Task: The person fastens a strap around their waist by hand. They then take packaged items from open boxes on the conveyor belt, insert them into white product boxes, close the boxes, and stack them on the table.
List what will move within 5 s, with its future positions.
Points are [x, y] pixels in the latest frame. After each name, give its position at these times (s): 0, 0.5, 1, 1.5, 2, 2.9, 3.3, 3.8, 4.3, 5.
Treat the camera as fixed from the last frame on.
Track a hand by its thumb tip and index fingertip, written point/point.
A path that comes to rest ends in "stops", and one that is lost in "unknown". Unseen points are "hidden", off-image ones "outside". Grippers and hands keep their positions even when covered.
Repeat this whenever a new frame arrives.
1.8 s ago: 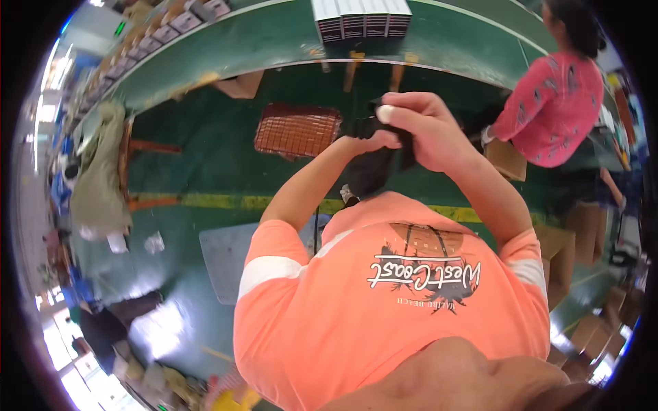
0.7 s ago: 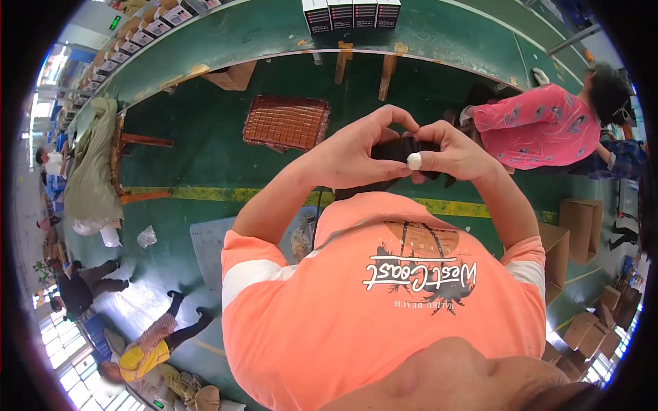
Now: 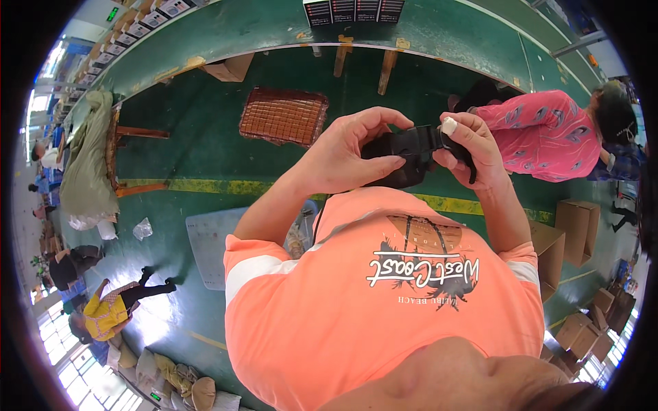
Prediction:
black waist pouch with buckle strap: [401, 159] [387, 192] [367, 183] [359, 174] [312, 194] [310, 236] [309, 253] [307, 153] [329, 150] [288, 187]
left hand: [398, 167]/[407, 131] [386, 194]/[390, 167] [319, 151]/[320, 141] [365, 194]/[371, 181] [317, 231]/[311, 237] [279, 238]/[280, 249] [311, 258]/[317, 263] [307, 139]/[318, 144] [309, 131]/[344, 122] [252, 135]/[250, 142]
right hand: [447, 123]/[436, 116] [410, 171]/[401, 169] [470, 134]/[460, 122] [336, 142]/[329, 150] [449, 222]/[452, 216] [446, 148]/[447, 151] [437, 131]/[442, 135] [453, 110]/[463, 115] [427, 109]/[422, 119] [435, 105]/[430, 113]

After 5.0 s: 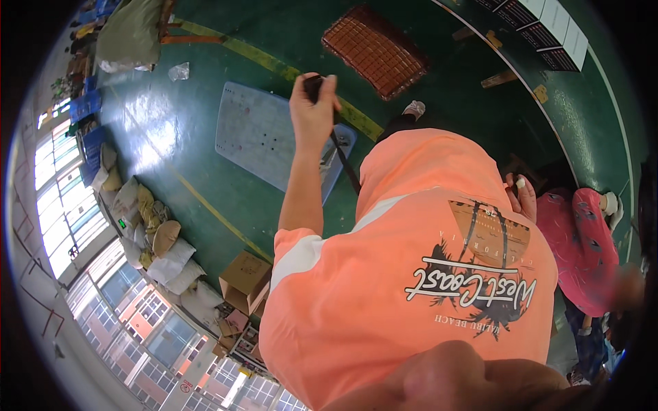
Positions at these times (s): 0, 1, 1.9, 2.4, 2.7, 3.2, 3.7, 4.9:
black waist pouch with buckle strap: [341, 154] [346, 169] [482, 153] [478, 161] [486, 168] [491, 171] [493, 166] [498, 197]
left hand: [334, 79]/[328, 81] [334, 112]/[327, 106] [462, 127]/[476, 129] [476, 175]/[495, 156] [480, 172]/[503, 153] [486, 161]/[497, 159] [488, 175]/[482, 169] [501, 197]/[486, 195]
right hand: [521, 178]/[511, 180] [528, 183]/[518, 189] [531, 192]/[523, 187] [495, 197]/[489, 194] [499, 190]/[496, 177] [494, 181]/[494, 166] [497, 176]/[491, 168] [492, 200]/[487, 195]

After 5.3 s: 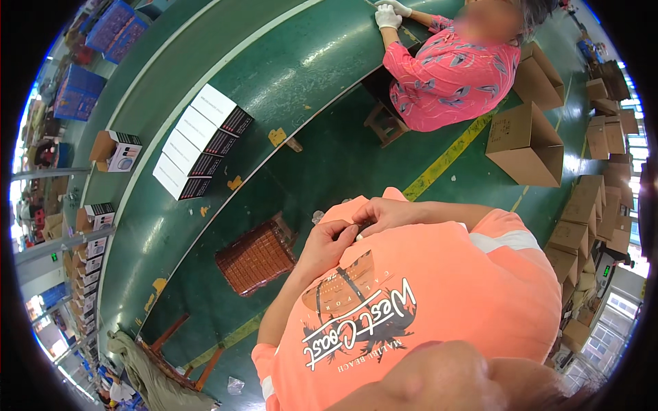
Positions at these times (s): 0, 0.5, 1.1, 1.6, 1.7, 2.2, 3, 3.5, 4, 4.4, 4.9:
black waist pouch with buckle strap: [358, 229] [361, 230] [368, 227] [368, 227] [365, 230] [365, 231] [338, 240] [330, 247] [367, 241] [375, 249] [368, 253]
left hand: [353, 228]/[356, 238] [355, 232]/[359, 235] [344, 232]/[346, 234] [346, 238]/[340, 230] [350, 245]/[340, 231] [352, 250]/[339, 238] [351, 245]/[322, 208] [330, 261]/[327, 249] [311, 301]/[303, 289] [330, 322]/[322, 313] [330, 315]/[331, 316]
right hand: [359, 241]/[354, 240] [363, 227]/[363, 233] [357, 219]/[353, 225] [351, 225]/[349, 232] [352, 227]/[349, 233] [353, 230]/[354, 238] [342, 249]/[349, 252] [334, 238]/[342, 243] [426, 231]/[419, 227] [433, 234]/[426, 229] [427, 225]/[420, 224]

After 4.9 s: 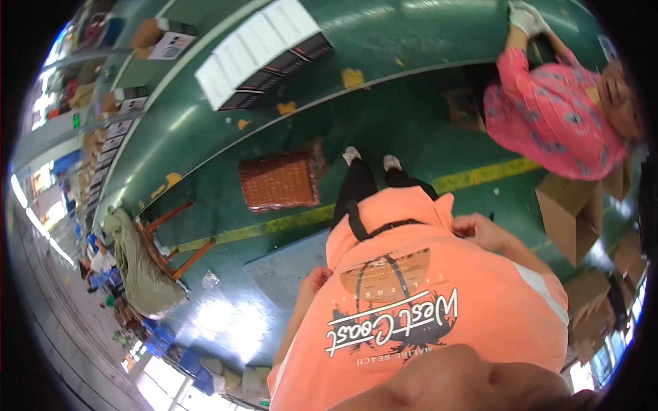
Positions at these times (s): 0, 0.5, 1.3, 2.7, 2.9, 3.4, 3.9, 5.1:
black waist pouch with buckle strap: [389, 226] [363, 199] [327, 188] [272, 155] [272, 155] hidden hidden hidden
left hand: [328, 276]/[328, 277] [294, 248]/[294, 249] [293, 188]/[292, 182] [216, 163]/[207, 142] [213, 149]/[204, 124] [216, 147]/[208, 128] [211, 145]/[206, 126] [218, 142]/[213, 123]
right hand: [457, 246]/[451, 242] [410, 217]/[406, 215] [376, 210]/[375, 211] [328, 143]/[333, 147] [301, 144]/[306, 148] [244, 149]/[255, 149] [228, 138]/[234, 138] [240, 124]/[244, 123]

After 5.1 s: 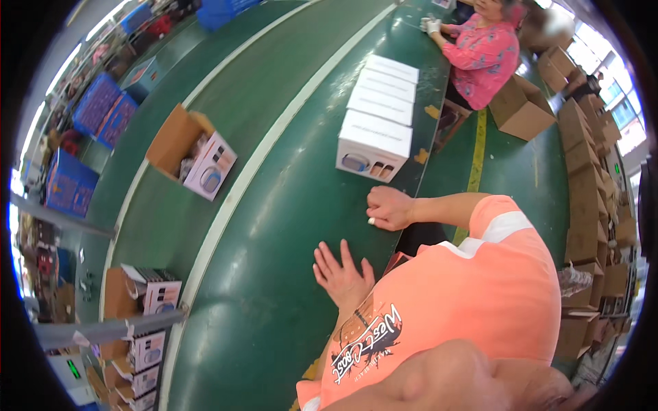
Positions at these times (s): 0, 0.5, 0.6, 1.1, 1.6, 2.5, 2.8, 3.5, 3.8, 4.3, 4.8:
white karaoke speaker box: [373, 147] [373, 147] [373, 147] [373, 147] [373, 147] [373, 147] [373, 147] [373, 147] [375, 141] [359, 133] [360, 134]
left hand: [363, 260]/[343, 241] [349, 262]/[334, 246] [347, 262]/[330, 246] [532, 315]/[540, 182] [495, 375]/[550, 225] [497, 260]/[536, 191] [518, 177]/[550, 214] [313, 219]/[306, 213] [312, 222]/[307, 217] stops
right hand: [373, 222]/[377, 215] [367, 228]/[376, 221] [365, 228]/[374, 221] [368, 225]/[376, 219] [368, 222]/[374, 217] [367, 222]/[374, 218] [367, 226]/[374, 221] [361, 229]/[367, 224] [339, 212]/[337, 206] [324, 188]/[320, 182] [317, 195]/[322, 193]

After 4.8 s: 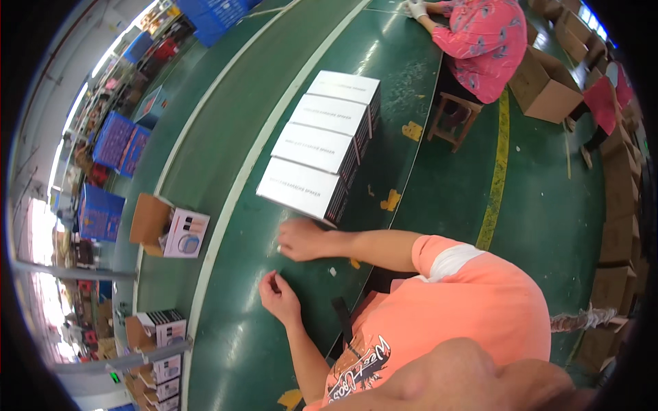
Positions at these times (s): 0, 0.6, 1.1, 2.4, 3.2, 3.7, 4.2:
left hand: [275, 276]/[273, 272] [251, 277]/[249, 269] [257, 276]/[255, 268] [277, 267]/[262, 257] [286, 262]/[268, 255] [287, 254]/[271, 249] [283, 261]/[274, 254]
right hand: [281, 249]/[288, 244] [260, 280]/[271, 278] [263, 282]/[272, 280] [274, 281]/[278, 276] [286, 258]/[290, 257] [286, 245]/[291, 246] [291, 253]/[292, 252]

